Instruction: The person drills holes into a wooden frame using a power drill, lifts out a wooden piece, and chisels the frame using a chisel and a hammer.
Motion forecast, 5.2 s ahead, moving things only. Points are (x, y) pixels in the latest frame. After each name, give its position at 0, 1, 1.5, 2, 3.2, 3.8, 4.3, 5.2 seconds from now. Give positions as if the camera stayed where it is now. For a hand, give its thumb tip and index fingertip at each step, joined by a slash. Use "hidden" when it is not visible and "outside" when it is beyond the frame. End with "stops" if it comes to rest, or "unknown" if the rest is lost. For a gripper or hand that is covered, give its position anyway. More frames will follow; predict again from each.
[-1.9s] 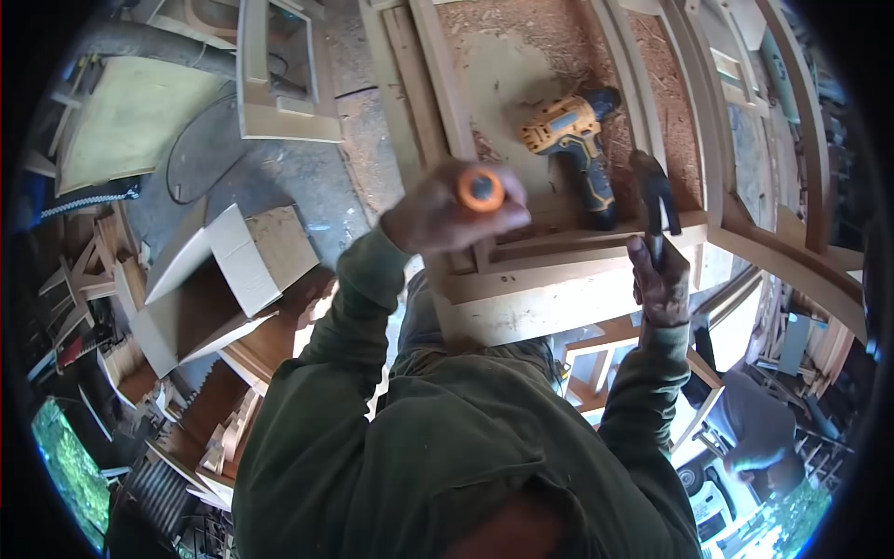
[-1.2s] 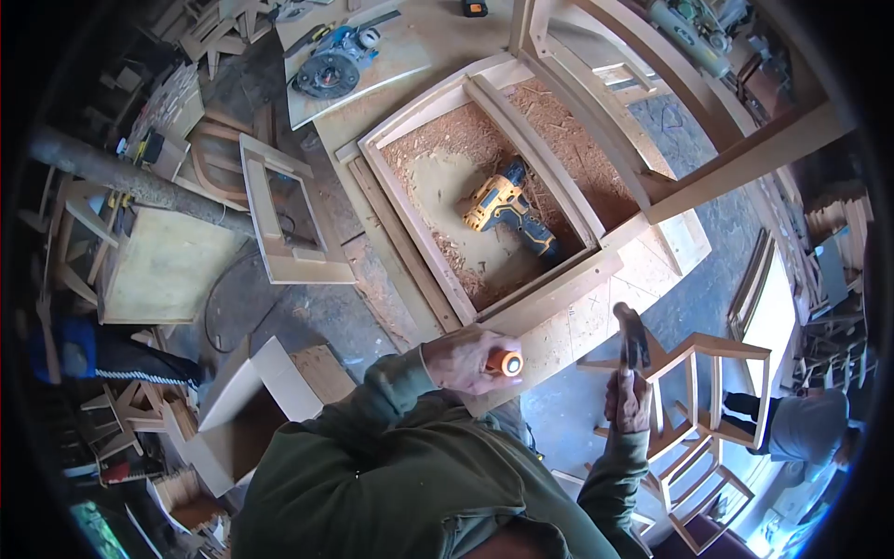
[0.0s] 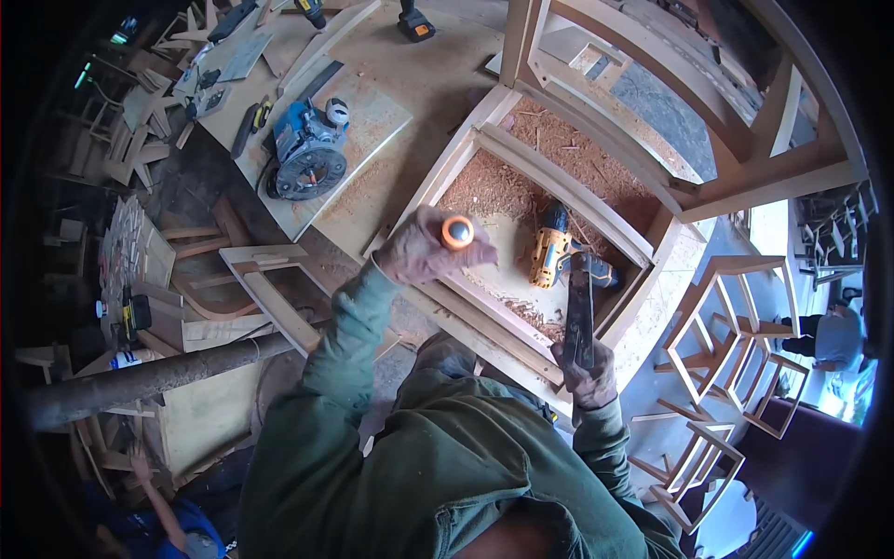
orange-handled chisel: (455, 233) (511, 75) (516, 79) (514, 78) (493, 100) (476, 86) (484, 90) (482, 137)
claw hammer: (580, 324) (515, 218) (519, 224) (526, 225) outside outside outside (533, 261)
left hand: (489, 259)/(484, 254) (528, 100)/(506, 100) (533, 103)/(508, 100) (529, 98)/(512, 102) (502, 121)/(498, 121) (492, 102)/(474, 101) (498, 111)/(491, 109) (494, 160)/(504, 157)
right hand: (561, 360)/(561, 338) (474, 211)/(492, 235) (484, 218)/(494, 235) (484, 225)/(500, 229) outside (464, 33)/(473, 12) (473, 42)/(486, 26) (504, 271)/(515, 276)

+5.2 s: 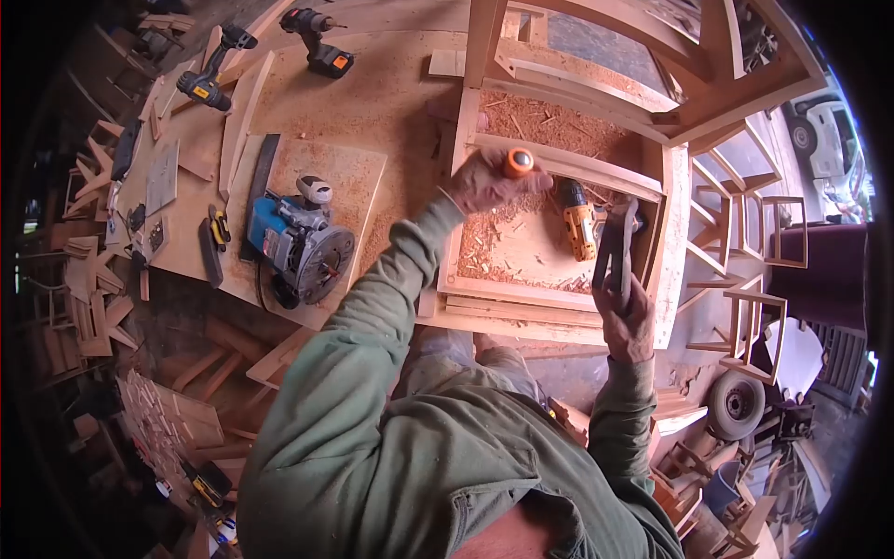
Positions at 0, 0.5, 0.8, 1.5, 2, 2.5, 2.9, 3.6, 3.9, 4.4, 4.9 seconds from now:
orange-handled chisel: (515, 164) (500, 93) (495, 90) (505, 102) (487, 111) (505, 170) (517, 216) (468, 208) (467, 200) stops
claw hammer: (617, 263) (574, 169) (562, 158) (574, 148) (548, 114) (539, 160) (601, 271) (514, 292) (497, 294) (486, 291) (478, 309)
left hand: (543, 184)/(543, 175) (527, 115)/(515, 115) (524, 110)/(512, 112) (527, 121)/(519, 121) (500, 130)/(499, 128) (522, 158)/(526, 147) (531, 247)/(541, 237) (477, 231)/(485, 230) (476, 221)/(485, 217) stops
right hand: (601, 284)/(605, 280) (563, 196)/(567, 177) (554, 185)/(557, 174) (552, 181)/(563, 160) (549, 154)/(558, 135) (543, 194)/(554, 183) (580, 295)/(583, 290) (507, 309)/(532, 303) (495, 309)/(516, 300) (485, 313)/(514, 298) (480, 317)/(509, 304)

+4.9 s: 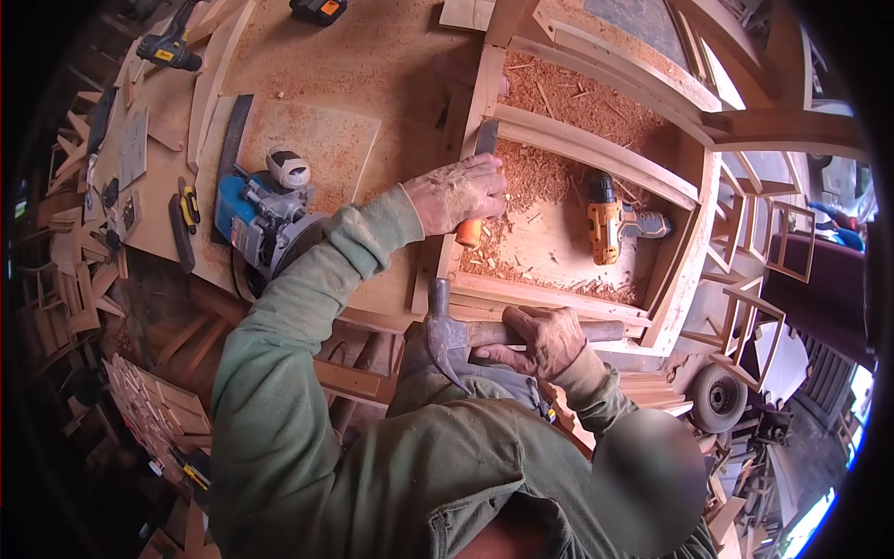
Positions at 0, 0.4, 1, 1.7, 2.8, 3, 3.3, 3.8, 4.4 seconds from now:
orange-handled chisel: (478, 189) (461, 187) (491, 54) (507, 56) (502, 85) (506, 95) (529, 208) (567, 356) (598, 281)
claw hammer: (486, 334) (503, 316) (586, 238) (626, 182) (546, 136) (560, 151) (635, 240) (709, 389) (639, 377)
left hand: (487, 217)/(495, 213) (486, 201)/(503, 188) (558, 67)/(508, 83) (554, 70)/(548, 77) (543, 96)/(520, 107) (546, 92)/(520, 112) (568, 212)/(550, 214) (575, 385)/(567, 368) (615, 308)/(594, 294)
right hand: (488, 347)/(522, 329) (500, 339)/(527, 321) (572, 266)/(596, 259) (604, 202)/(620, 193) (588, 154)/(580, 133) (587, 173)/(583, 142) (626, 276)/(636, 265) (686, 390)/(692, 373) (615, 373)/(615, 377)

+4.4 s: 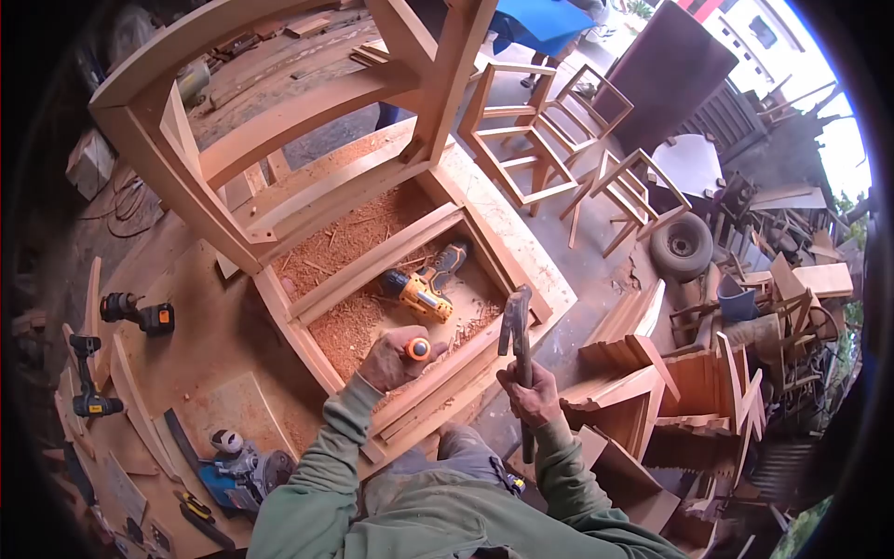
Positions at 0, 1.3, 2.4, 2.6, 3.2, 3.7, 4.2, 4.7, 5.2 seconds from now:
orange-handled chisel: (415, 349) (495, 240) (488, 245) (484, 250) (480, 250) (480, 248) (481, 252) (491, 182) (474, 174)
claw hammer: (522, 358) (535, 312) (503, 303) (507, 313) (521, 324) (487, 311) (505, 328) (517, 299) (528, 292)
left hand: (442, 351)/(422, 358) (512, 255)/(510, 249) (503, 259)/(501, 254) (504, 263)/(500, 260) (493, 269)/(489, 261) (496, 266)/(489, 258) (500, 252)/(487, 252) (513, 196)/(500, 190) (502, 166)/(492, 168)
right hand: (500, 376)/(508, 376) (509, 312)/(510, 313) (482, 302)/(487, 312) (488, 315)/(492, 324) (497, 313)/(502, 323) (464, 309)/(472, 318) (484, 334)/(489, 337) (495, 308)/(502, 304) (509, 298)/(514, 290)

